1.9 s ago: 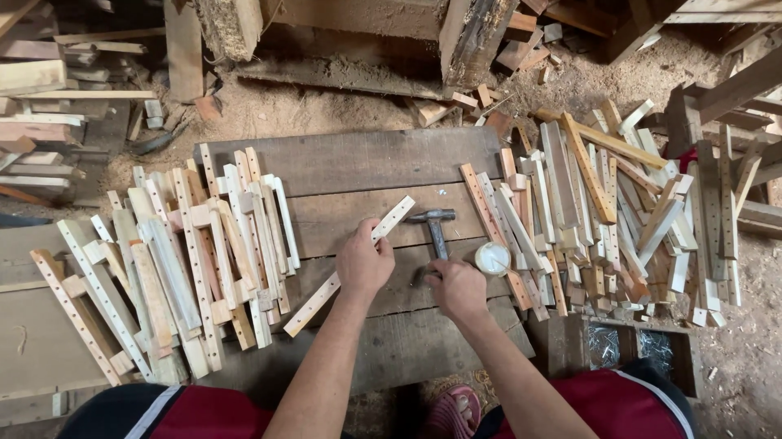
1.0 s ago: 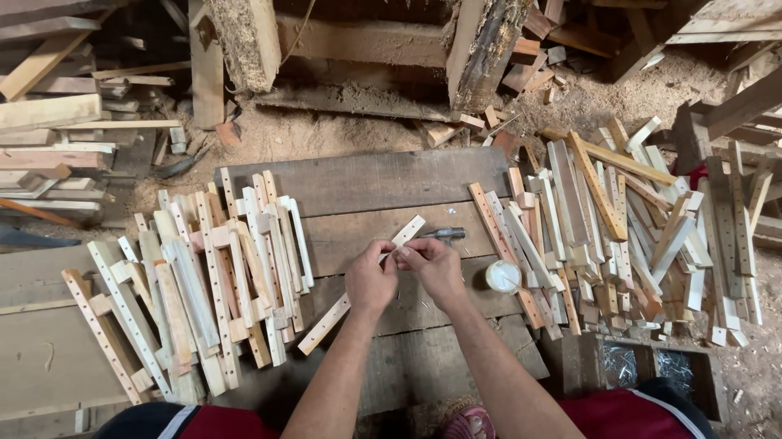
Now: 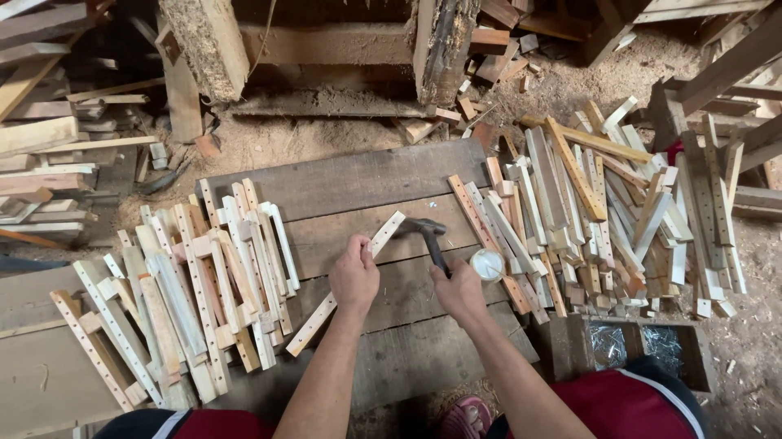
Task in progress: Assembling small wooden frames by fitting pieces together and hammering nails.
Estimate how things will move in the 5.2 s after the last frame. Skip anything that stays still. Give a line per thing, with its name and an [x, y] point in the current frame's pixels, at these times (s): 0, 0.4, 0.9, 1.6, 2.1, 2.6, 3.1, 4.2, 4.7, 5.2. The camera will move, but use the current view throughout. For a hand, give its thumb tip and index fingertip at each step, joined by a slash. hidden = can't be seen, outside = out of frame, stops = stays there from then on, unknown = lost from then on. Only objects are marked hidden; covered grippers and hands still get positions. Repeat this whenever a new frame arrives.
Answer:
dark metal hammer: [434, 249] [409, 246] [400, 255] [414, 253] [401, 256] [404, 257] [425, 262] [448, 266] stops
long wooden frame piece with drilled holes: [346, 284] [343, 283] [346, 283] [341, 288] [346, 284] [345, 285] [346, 286] [250, 242] [217, 241] [198, 244]
left hand: [367, 250]/[370, 249] [368, 251]/[371, 240] [373, 251]/[375, 244] [380, 251]/[372, 239] [380, 255]/[370, 242] [377, 256]/[367, 241] [379, 263]/[368, 243] [260, 266]/[250, 265] [231, 267]/[228, 272] [219, 260]/[198, 258]
right hand: [431, 267]/[443, 271] [423, 269]/[415, 285] [415, 279]/[410, 295] [425, 277]/[413, 289] [415, 275]/[418, 298] [412, 276]/[417, 301] [424, 289]/[434, 304] [276, 273]/[281, 253] [253, 282]/[250, 265] [251, 298]/[245, 280]

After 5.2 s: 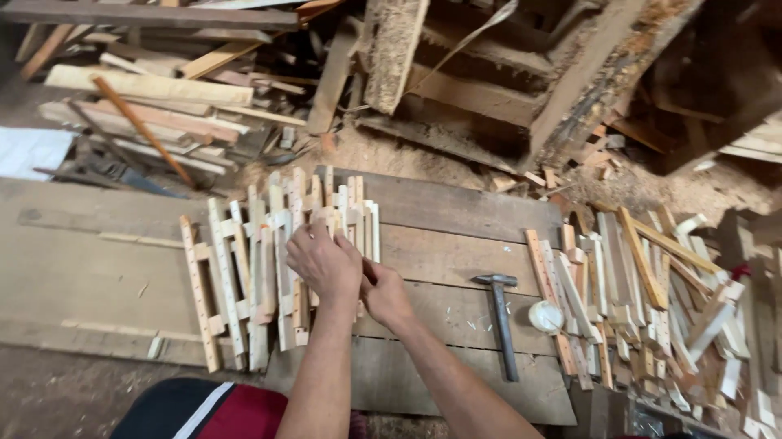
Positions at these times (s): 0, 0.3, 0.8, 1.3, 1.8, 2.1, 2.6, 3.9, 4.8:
short pale wooden strip with end blocks: [573, 293] [573, 293] [573, 293] [592, 287] [483, 300] [473, 315] stops
handful of small silver nails: hidden hidden hidden hidden hidden hidden [700, 426] [665, 420] [695, 423]
left hand: [340, 237]/[327, 230] [462, 281]/[457, 272] [556, 332]/[550, 321] [569, 328]/[563, 320] [511, 320]/[520, 319] [588, 360]/[590, 356] [668, 427]/[669, 413] [677, 421]/[675, 413] [674, 418]/[681, 411]
right hand: [356, 275]/[351, 261] [462, 300]/[456, 291] [573, 332]/[567, 327] [604, 325]/[605, 325] [533, 338]/[535, 322] [617, 374]/[614, 376] outside outside [673, 438]/outside

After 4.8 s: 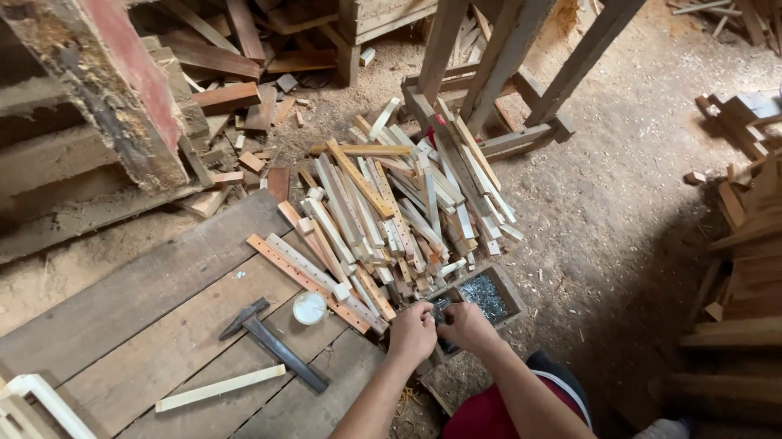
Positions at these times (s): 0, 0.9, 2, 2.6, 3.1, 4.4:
short pale wooden strip with end blocks: [221, 388] [221, 388] [221, 388] outside outside [166, 424]
handful of small silver nails: [441, 313] [414, 304] hidden [221, 409] stops
left hand: [428, 322]/[432, 309] [401, 297]/[414, 300] [231, 367]/[256, 377] outside/[233, 437] [167, 427]/[163, 406] [180, 390]/[170, 374]
right hand: [444, 330]/[448, 327] [413, 307]/[424, 300] [281, 386]/[288, 388] [263, 425]/[265, 416] [280, 381]/[278, 372] [193, 380]/[184, 370]

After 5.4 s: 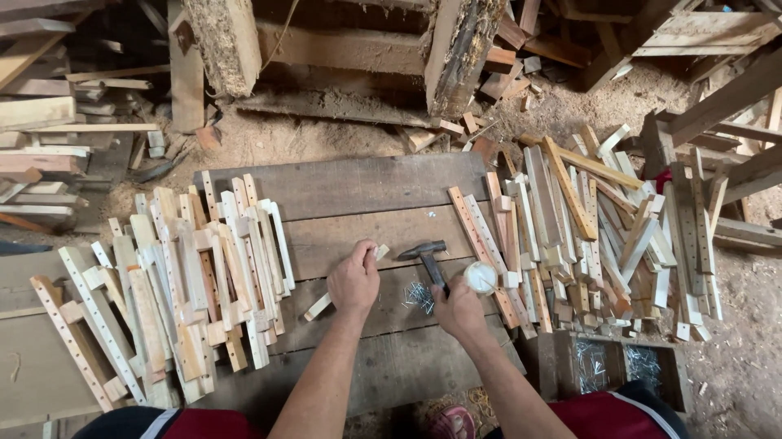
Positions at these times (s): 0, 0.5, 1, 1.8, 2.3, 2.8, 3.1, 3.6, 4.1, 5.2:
dark metal hammer: [434, 271] [408, 256] [398, 263] [398, 263] [405, 255] [430, 254] [430, 249] stops
left hand: [372, 255]/[376, 252] [375, 254]/[376, 247] [376, 257]/[374, 247] [375, 264]/[369, 246] [377, 262]/[371, 253] [378, 267]/[372, 249] [384, 266]/[375, 259] [382, 267]/[375, 258] [382, 266]/[377, 253] [374, 260]/[379, 254]
right hand: [434, 289]/[449, 291] [420, 289]/[408, 294] [414, 290]/[409, 312] [406, 282]/[415, 310] [418, 279]/[417, 304] [436, 283]/[445, 278] [433, 279]/[443, 269] [429, 303]/[432, 301] [405, 272]/[409, 273] [425, 267]/[437, 274]

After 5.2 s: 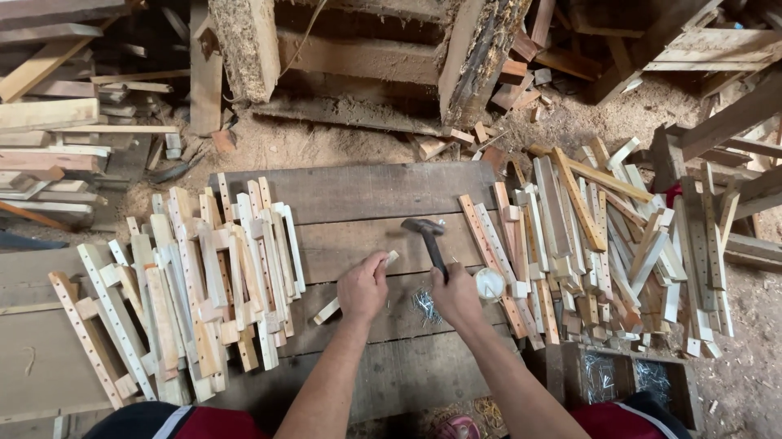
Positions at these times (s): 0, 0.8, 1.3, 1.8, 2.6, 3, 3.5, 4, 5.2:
dark metal hammer: [435, 251] [410, 274] [409, 271] [416, 277] [439, 266] stops
short pale wooden strip with end blocks: [356, 288] [355, 289] [356, 287] [353, 287] [368, 276] [385, 254] [359, 279] stops
left hand: [382, 264]/[387, 258] [383, 267]/[385, 258] [381, 270]/[381, 250] [379, 268]/[378, 248] [357, 254]/[358, 255] [379, 271]/[370, 251] [384, 270]/[380, 255] [390, 266]/[387, 250] [393, 266]/[394, 262]
right hand: [432, 272]/[444, 279] [423, 301]/[424, 318] [425, 301]/[421, 311] [426, 302]/[426, 309] [440, 292]/[445, 278] [423, 277]/[422, 272] [426, 309]/[431, 307] [433, 297]/[432, 294] [401, 261]/[399, 264]

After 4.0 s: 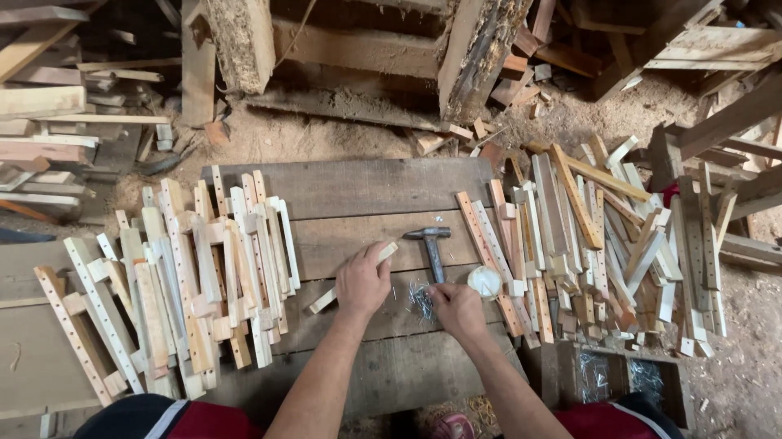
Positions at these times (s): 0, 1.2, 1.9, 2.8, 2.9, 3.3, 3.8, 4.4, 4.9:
dark metal hammer: [435, 260] [435, 260] [436, 252] [415, 254] [427, 262] [410, 258] [418, 264] [415, 250] [429, 253]
right hand: [430, 293]/[429, 291] [399, 257]/[396, 260] [432, 271]/[443, 280] [429, 284]/[418, 293] [436, 292]/[420, 292] [423, 286]/[417, 294] [427, 290]/[415, 293] [423, 271]/[426, 297] [435, 276]/[443, 274]

